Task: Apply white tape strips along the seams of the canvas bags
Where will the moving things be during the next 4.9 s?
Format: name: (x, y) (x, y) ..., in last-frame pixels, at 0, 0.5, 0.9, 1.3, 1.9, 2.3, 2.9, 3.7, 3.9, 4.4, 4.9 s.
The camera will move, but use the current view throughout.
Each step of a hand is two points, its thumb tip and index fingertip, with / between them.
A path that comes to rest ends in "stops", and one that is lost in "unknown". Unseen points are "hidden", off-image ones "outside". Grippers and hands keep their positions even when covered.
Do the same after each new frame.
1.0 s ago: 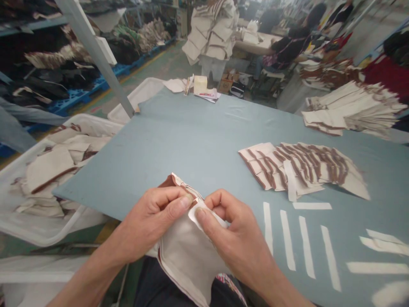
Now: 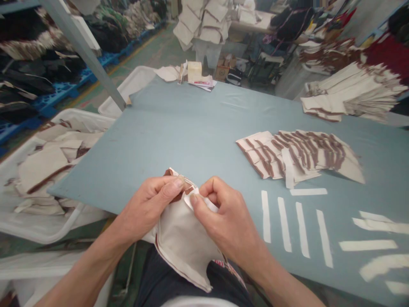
cream canvas bag with brown lining: (184, 234) (190, 234) (193, 243) (177, 247) (185, 293) (181, 300) outside (207, 286) (206, 287) (208, 290) outside
white tape strip: (199, 202) (199, 217) (201, 218) (201, 225) (207, 268) (202, 273) outside (235, 295) (230, 288) (230, 290) outside
left hand: (187, 184)/(186, 207) (195, 206)/(194, 215) (196, 205)/(194, 212) (193, 208)/(191, 215) (184, 229)/(193, 241) (175, 229)/(188, 237) (187, 232)/(204, 246) (204, 221)/(190, 229) (202, 218)/(199, 225) (234, 235)/(201, 254) (239, 265)/(182, 252)
right hand: (194, 197)/(201, 206) (197, 202)/(205, 213) (200, 196)/(208, 210) (208, 196)/(211, 187) (200, 229)/(221, 234) (199, 224)/(210, 235) (203, 238)/(206, 237) (228, 227)/(231, 234) (225, 227)/(228, 233) (227, 230)/(225, 239) (225, 245)/(226, 260)

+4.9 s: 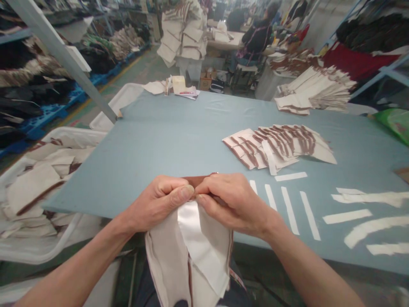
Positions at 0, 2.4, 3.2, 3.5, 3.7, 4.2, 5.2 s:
cream canvas bag with brown lining: (184, 247) (147, 245) (198, 226) (215, 230) (206, 223) (203, 223) (196, 231)
white tape strip: (201, 247) (97, 257) hidden hidden hidden hidden hidden
left hand: (199, 189)/(169, 206) (88, 196)/(83, 216) (185, 186)/(181, 199) (194, 193)/(195, 206) (195, 192)/(194, 207) (197, 194)/(193, 209) (191, 192)/(184, 216)
right hand: (198, 194)/(201, 207) (182, 195)/(190, 195) (198, 194)/(196, 182) (204, 196)/(205, 184) (202, 195)/(205, 187) (196, 196)/(210, 192) (199, 196)/(203, 199)

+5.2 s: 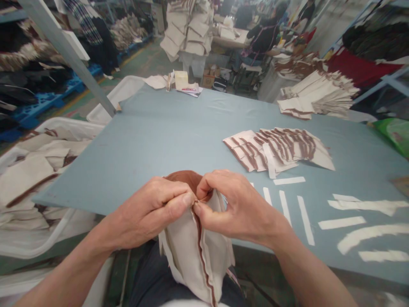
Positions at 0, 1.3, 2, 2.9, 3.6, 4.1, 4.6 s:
cream canvas bag with brown lining: (197, 240) (200, 254) (189, 251) (191, 217) (202, 196) (208, 208) (197, 220)
white tape strip: hidden hidden hidden (164, 210) hidden hidden (156, 215)
left hand: (193, 198)/(184, 223) (183, 206)/(171, 222) (182, 203)/(175, 219) (204, 186)/(191, 184) (196, 170)/(195, 179) (202, 168)/(203, 175) (209, 162)/(208, 177)
right hand: (200, 202)/(205, 206) (196, 199)/(199, 207) (189, 204)/(196, 209) (210, 183)/(219, 188) (209, 174)/(218, 178) (213, 172)/(218, 177) (221, 155)/(220, 178)

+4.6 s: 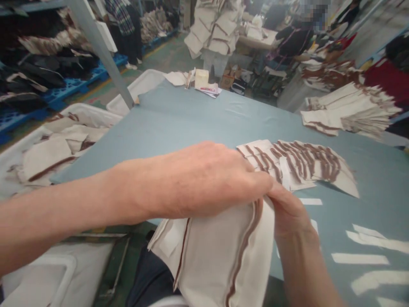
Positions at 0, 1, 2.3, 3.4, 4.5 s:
cream canvas bag with brown lining: (217, 252) (215, 250) (200, 228) (204, 227) (173, 201)
white tape strip: (173, 236) hidden hidden (164, 233) (191, 211)
left hand: (237, 184)/(234, 202) (228, 213)/(208, 224) (181, 185)/(151, 193) (192, 204)/(170, 207) (197, 185)/(177, 189)
right hand: (253, 179)/(243, 201) (224, 206)/(236, 226) (247, 158)/(234, 189) (229, 166)/(232, 171) (184, 200)/(194, 208)

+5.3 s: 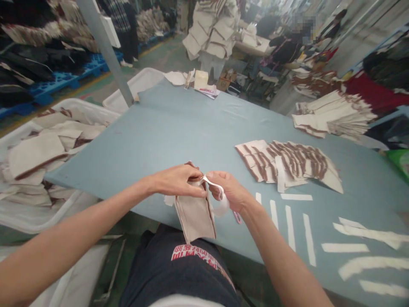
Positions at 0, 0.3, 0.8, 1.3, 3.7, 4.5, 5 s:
cream canvas bag with brown lining: (193, 209) (192, 199) (187, 208) (207, 215) (235, 237) (248, 239) (247, 243)
white tape strip: (219, 194) (212, 190) (231, 172) (220, 164) (262, 212) (246, 213) (240, 219)
left hand: (205, 194)/(191, 188) (199, 182)/(192, 186) (197, 185)/(187, 189) (208, 190)/(191, 200) (218, 187)/(224, 200) (238, 203)/(221, 212) (235, 209)/(216, 220)
right hand: (205, 173)/(212, 188) (196, 180)/(203, 200) (232, 167)/(231, 180) (217, 167)/(218, 176) (274, 163)/(263, 187) (254, 180)/(258, 196) (238, 183)/(244, 196)

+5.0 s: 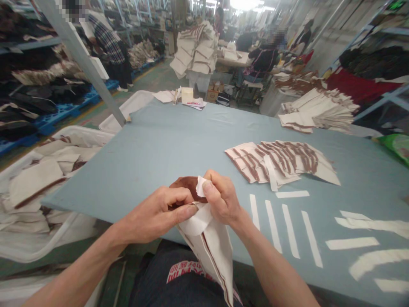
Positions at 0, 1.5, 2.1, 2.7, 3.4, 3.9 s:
cream canvas bag with brown lining: (206, 239) (183, 214) (188, 216) (185, 218) (185, 218) (184, 211)
white tape strip: (199, 217) (197, 197) (199, 203) stops
left hand: (198, 209)/(182, 221) (183, 190)/(181, 207) (181, 191)/(172, 213) (188, 192)/(169, 211) (188, 201)/(187, 211) (183, 199)/(189, 208)
right hand: (196, 185)/(206, 196) (188, 193)/(187, 189) (191, 195)/(197, 205) (191, 194)/(196, 203) (189, 195)/(197, 205) (187, 196)/(195, 204)

